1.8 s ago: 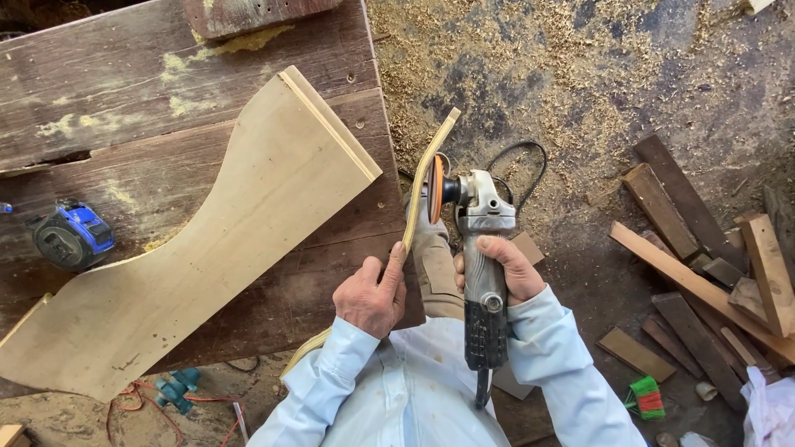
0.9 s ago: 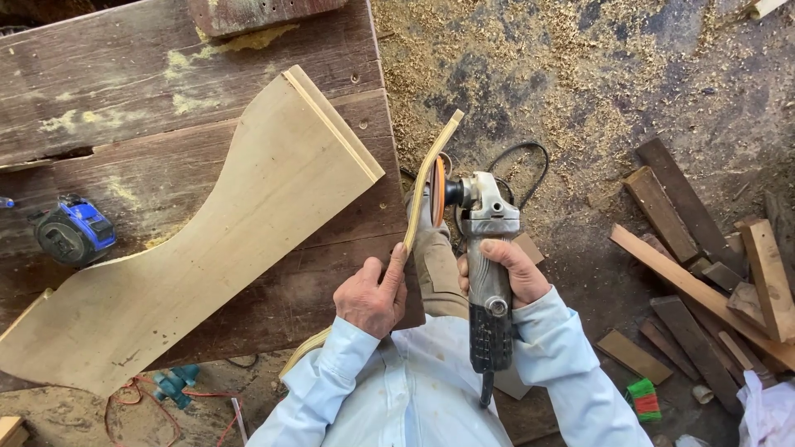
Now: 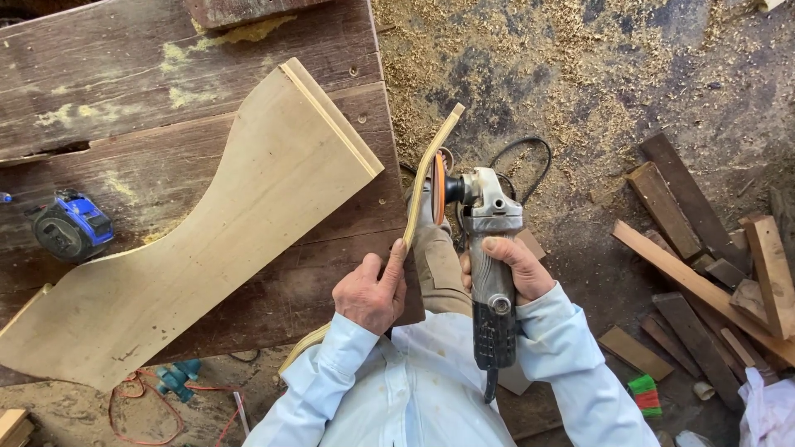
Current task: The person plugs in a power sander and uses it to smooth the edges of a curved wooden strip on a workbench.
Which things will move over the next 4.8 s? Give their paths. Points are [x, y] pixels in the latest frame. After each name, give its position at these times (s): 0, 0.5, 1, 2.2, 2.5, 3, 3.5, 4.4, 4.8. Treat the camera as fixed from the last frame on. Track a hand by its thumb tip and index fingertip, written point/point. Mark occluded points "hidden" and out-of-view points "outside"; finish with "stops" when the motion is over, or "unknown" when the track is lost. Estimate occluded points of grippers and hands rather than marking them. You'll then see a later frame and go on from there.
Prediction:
angle grinder with orange sanding disc: [493, 251] [490, 261] [486, 278] [491, 259] [485, 269] [517, 279] [488, 253] [480, 257] [481, 254]
curved wooden strip: [406, 243] [407, 244] [406, 244] [408, 243] [407, 246] [400, 257] [419, 228] stops
left hand: [397, 271]/[406, 242] [396, 271]/[405, 242] [397, 272]/[406, 242] [398, 271]/[405, 241] [397, 272]/[405, 242] [376, 308]/[377, 283] [398, 284]/[401, 257] stops
right hand: [480, 241]/[467, 251] [475, 253]/[468, 263] [470, 271]/[466, 279] [477, 250]/[470, 260] [474, 264]/[467, 269] [514, 268]/[492, 270] [480, 240]/[459, 252] [469, 247]/[456, 260] [472, 244]/[454, 257]

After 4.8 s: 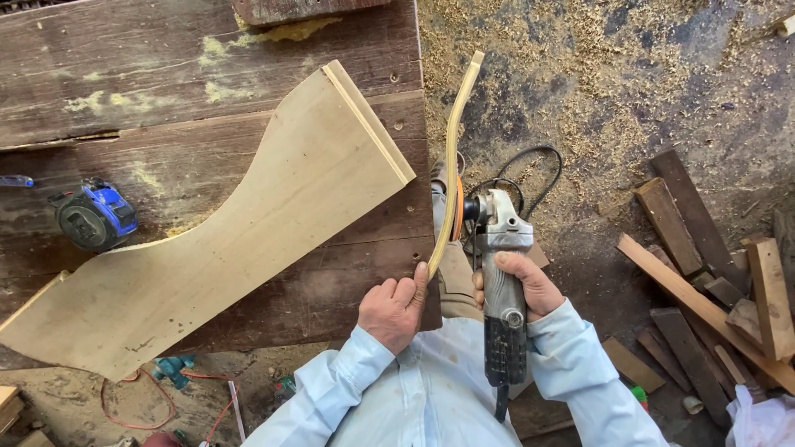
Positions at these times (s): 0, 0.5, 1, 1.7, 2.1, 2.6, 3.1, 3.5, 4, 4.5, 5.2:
angle grinder with orange sanding disc: [504, 267] [511, 254] [516, 242] [510, 259] [508, 264] [515, 245] [520, 240] [511, 260] [515, 234] [517, 228] [523, 240]
right hand: [495, 257]/[476, 268] [500, 244]/[486, 257] [503, 236]/[493, 249] [499, 250]/[483, 258] [497, 253]/[479, 261] [506, 236]/[490, 244] [508, 230]/[494, 238] [500, 252]/[484, 253] [504, 226]/[493, 235] [503, 216]/[496, 227] [508, 230]/[496, 237]

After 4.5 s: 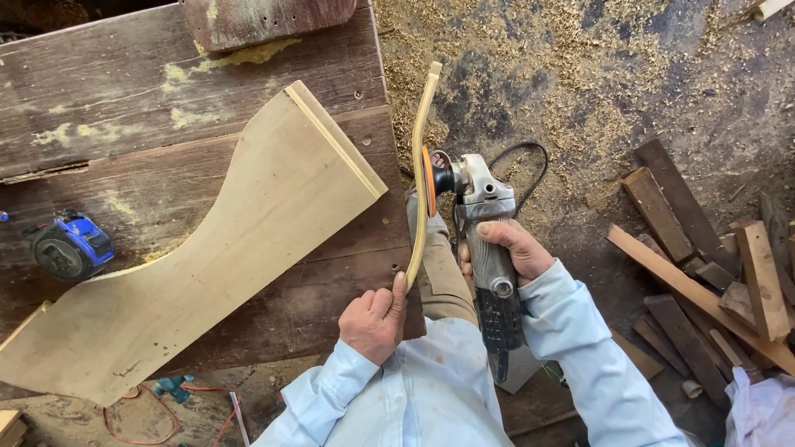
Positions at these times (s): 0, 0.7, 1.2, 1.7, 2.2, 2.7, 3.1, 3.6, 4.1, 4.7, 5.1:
angle grinder with orange sanding disc: [488, 237] [494, 250] [484, 289] [564, 331] [552, 333] [543, 334] [515, 340] [416, 358] [453, 331] [517, 300] [500, 313]
curved wooden strip: [421, 233] [421, 232] [416, 232] [387, 281] [381, 304] [372, 302] [375, 302] [396, 290] [380, 298] [400, 288] [397, 289]
left hand: [400, 300]/[404, 274] [401, 300]/[405, 275] [398, 300]/[401, 275] [350, 335]/[354, 316] [343, 326]/[339, 310] [313, 313]/[317, 310] [298, 337]/[289, 335] [308, 334]/[305, 317] [311, 338]/[310, 317] stops
right hand: [474, 226]/[468, 237] [478, 241]/[467, 248] [472, 285]/[464, 286] [547, 336]/[547, 277] [528, 348]/[534, 336] [515, 361]/[528, 335] [492, 375]/[517, 340] [418, 395]/[439, 343] [446, 369]/[479, 341] [493, 321]/[511, 299] [475, 339]/[502, 318]

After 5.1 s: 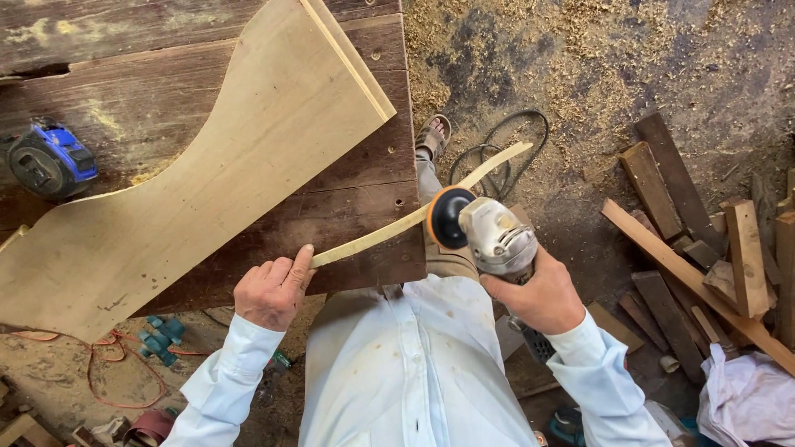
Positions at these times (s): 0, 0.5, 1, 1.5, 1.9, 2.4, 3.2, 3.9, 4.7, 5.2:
angle grinder with orange sanding disc: [504, 252] [432, 287] [448, 270] [527, 243] [523, 247] [505, 253] [424, 281] [564, 270] [599, 300] [639, 321]
curved wooden strip: [400, 226] [369, 240] [376, 237] [403, 225] [404, 226] [402, 224] [362, 243] [405, 247] [346, 199] [337, 141]
left hand: [311, 271]/[311, 248] [311, 265]/[308, 246] [310, 269]/[312, 248] [311, 271]/[313, 248] [312, 271]/[313, 248] [310, 270]/[311, 248] [309, 269]/[311, 247] [286, 272]/[302, 255] [272, 284]/[296, 267] [348, 126]/[344, 135]
right hand: [478, 277]/[505, 259] [439, 322]/[466, 288] [443, 309]/[479, 281] [500, 260]/[517, 245] [498, 261]/[515, 244] [473, 275]/[500, 255] [422, 322]/[459, 291] [531, 280]/[543, 263] [582, 298]/[577, 278] [625, 318]/[614, 291]

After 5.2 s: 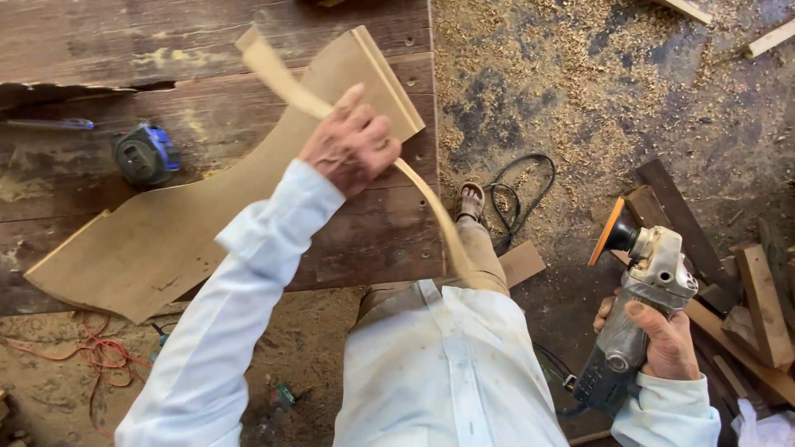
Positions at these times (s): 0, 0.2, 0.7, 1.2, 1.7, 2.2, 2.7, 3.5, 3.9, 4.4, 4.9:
angle grinder with orange sanding disc: [642, 310] [682, 290] [733, 227] [629, 209] [602, 196] [582, 201] [575, 203] [566, 201] [561, 199] [556, 194] [567, 204]
curved wooden strip: [379, 147] [395, 201] [399, 224] [421, 209] stops
left hand: [389, 135]/[385, 142] [388, 205]/[379, 204] [380, 223]/[386, 206] [428, 216]/[406, 208] [431, 217]/[413, 208] [432, 212]/[414, 205] stops
right hand: [628, 305]/[618, 287] [673, 286]/[655, 276] [723, 231]/[690, 212] [612, 207]/[594, 212] [579, 202]/[585, 211] [560, 207]/[567, 216] [554, 212]/[569, 225] [545, 211]/[559, 220] [545, 211]/[553, 215] [541, 210]/[551, 212] [550, 217]/[559, 221]

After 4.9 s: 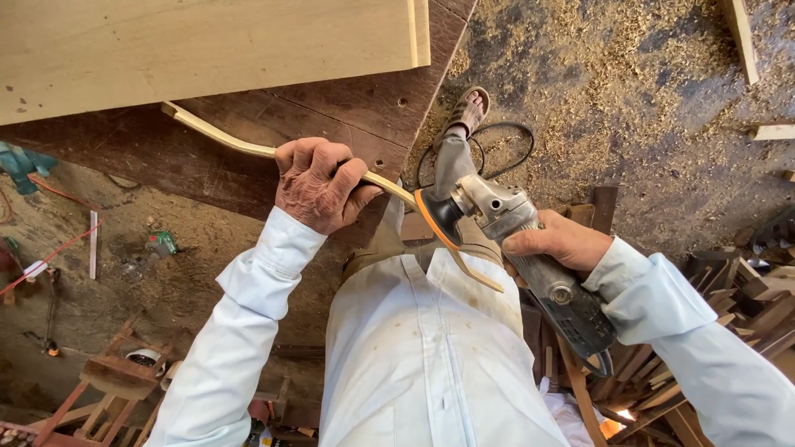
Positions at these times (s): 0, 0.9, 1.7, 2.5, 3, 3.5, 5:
angle grinder with orange sanding disc: [525, 246] [528, 257] [521, 237] [636, 277] [748, 361] [616, 368] [399, 257]
curved wooden strip: [364, 176] [363, 177] [361, 176] [362, 181] [336, 207] [288, 246] [315, 248]
left hand: [380, 192]/[359, 170] [378, 191]/[357, 172] [380, 192]/[359, 172] [374, 193]/[357, 174] [330, 207]/[315, 198] [265, 282]/[242, 262] [281, 287]/[286, 263]
right hand: [502, 251]/[506, 257] [504, 254]/[507, 262] [494, 233]/[503, 234] [620, 273]/[592, 235] [745, 365]/[721, 300] [599, 365]/[589, 346] [406, 302]/[433, 262]

